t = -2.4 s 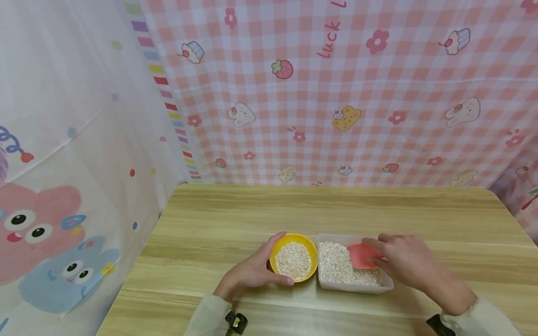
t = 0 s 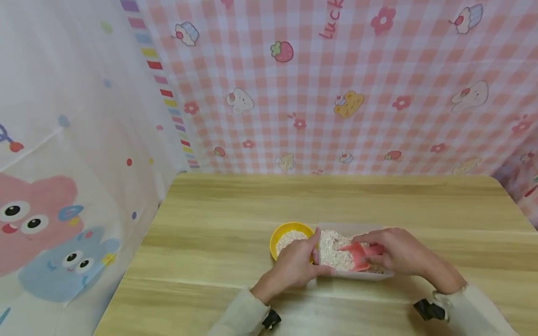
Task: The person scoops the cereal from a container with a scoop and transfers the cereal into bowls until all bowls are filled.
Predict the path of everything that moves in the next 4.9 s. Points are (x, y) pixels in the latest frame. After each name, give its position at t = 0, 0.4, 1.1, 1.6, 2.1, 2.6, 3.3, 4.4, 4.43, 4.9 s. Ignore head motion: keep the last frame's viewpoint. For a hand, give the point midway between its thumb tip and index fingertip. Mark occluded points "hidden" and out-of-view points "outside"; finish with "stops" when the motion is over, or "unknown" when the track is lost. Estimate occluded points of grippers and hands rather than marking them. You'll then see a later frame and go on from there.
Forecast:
pink plastic scoop: (356, 256) (356, 256) (356, 255) (356, 254) (356, 253) (356, 251) (356, 245) (339, 234) (338, 234) (325, 234)
left hand: (323, 244) (323, 244) (323, 243) (294, 229) (283, 232) (287, 240) unknown
right hand: (353, 246) (352, 246) (353, 245) (353, 245) (354, 243) (354, 242) (358, 235) (342, 224) (341, 224) (327, 224)

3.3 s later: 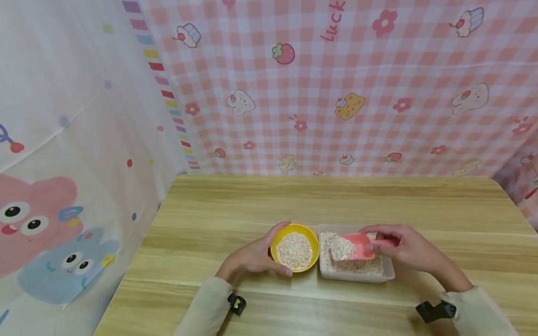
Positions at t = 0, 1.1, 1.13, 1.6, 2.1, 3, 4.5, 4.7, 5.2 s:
pink plastic scoop: (357, 246) (340, 235) (338, 235) (326, 236) (317, 238) (312, 243) (314, 239) (314, 238) (326, 234)
right hand: (359, 237) (343, 226) (342, 226) (328, 226) (317, 229) (314, 233) (312, 233) (313, 228) (325, 228)

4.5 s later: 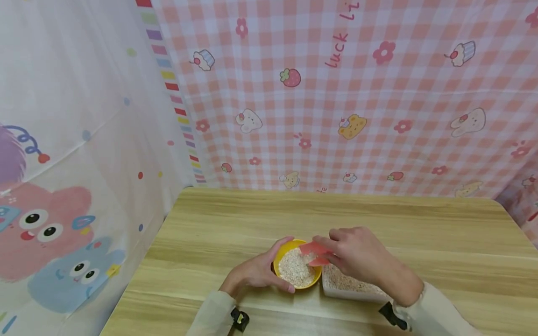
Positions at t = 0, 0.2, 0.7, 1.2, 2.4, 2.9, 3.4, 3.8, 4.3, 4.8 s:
pink plastic scoop: (318, 253) (318, 251) (329, 248) (346, 248) (371, 271) (370, 275) (370, 277) (368, 278) (365, 277) (362, 277)
right hand: (315, 247) (316, 242) (328, 242) (343, 242) (368, 262) (367, 265) (366, 267) (364, 268) (361, 268) (358, 268)

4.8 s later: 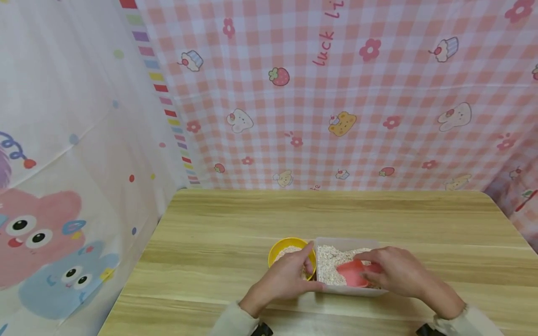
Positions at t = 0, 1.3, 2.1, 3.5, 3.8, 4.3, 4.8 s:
pink plastic scoop: (355, 273) (344, 270) (343, 270) (349, 264) stops
left hand: (317, 258) (320, 259) (319, 258) (320, 258) (319, 258) (302, 252) (276, 242)

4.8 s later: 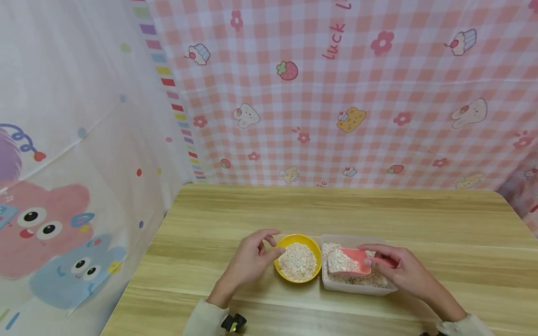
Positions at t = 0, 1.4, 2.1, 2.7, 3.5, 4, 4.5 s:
pink plastic scoop: (355, 261) (354, 261) (355, 261) (354, 256) (346, 246) (332, 244) (322, 246)
left hand: (281, 239) (287, 245) (293, 251) stops
right hand: (357, 252) (358, 252) (357, 251) (359, 249) (351, 239) (335, 236) (323, 236)

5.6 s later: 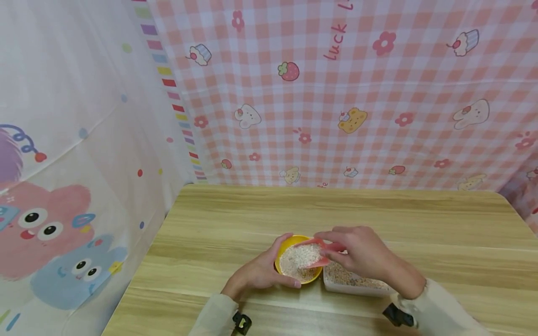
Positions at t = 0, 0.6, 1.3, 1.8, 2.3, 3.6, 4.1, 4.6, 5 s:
pink plastic scoop: (314, 254) (312, 255) (320, 251) (324, 246) (330, 242) (372, 254) (373, 257) (369, 258) (367, 257)
right hand: (314, 242) (311, 244) (320, 242) (323, 239) (329, 235) (369, 245) (370, 248) (367, 249) (364, 248)

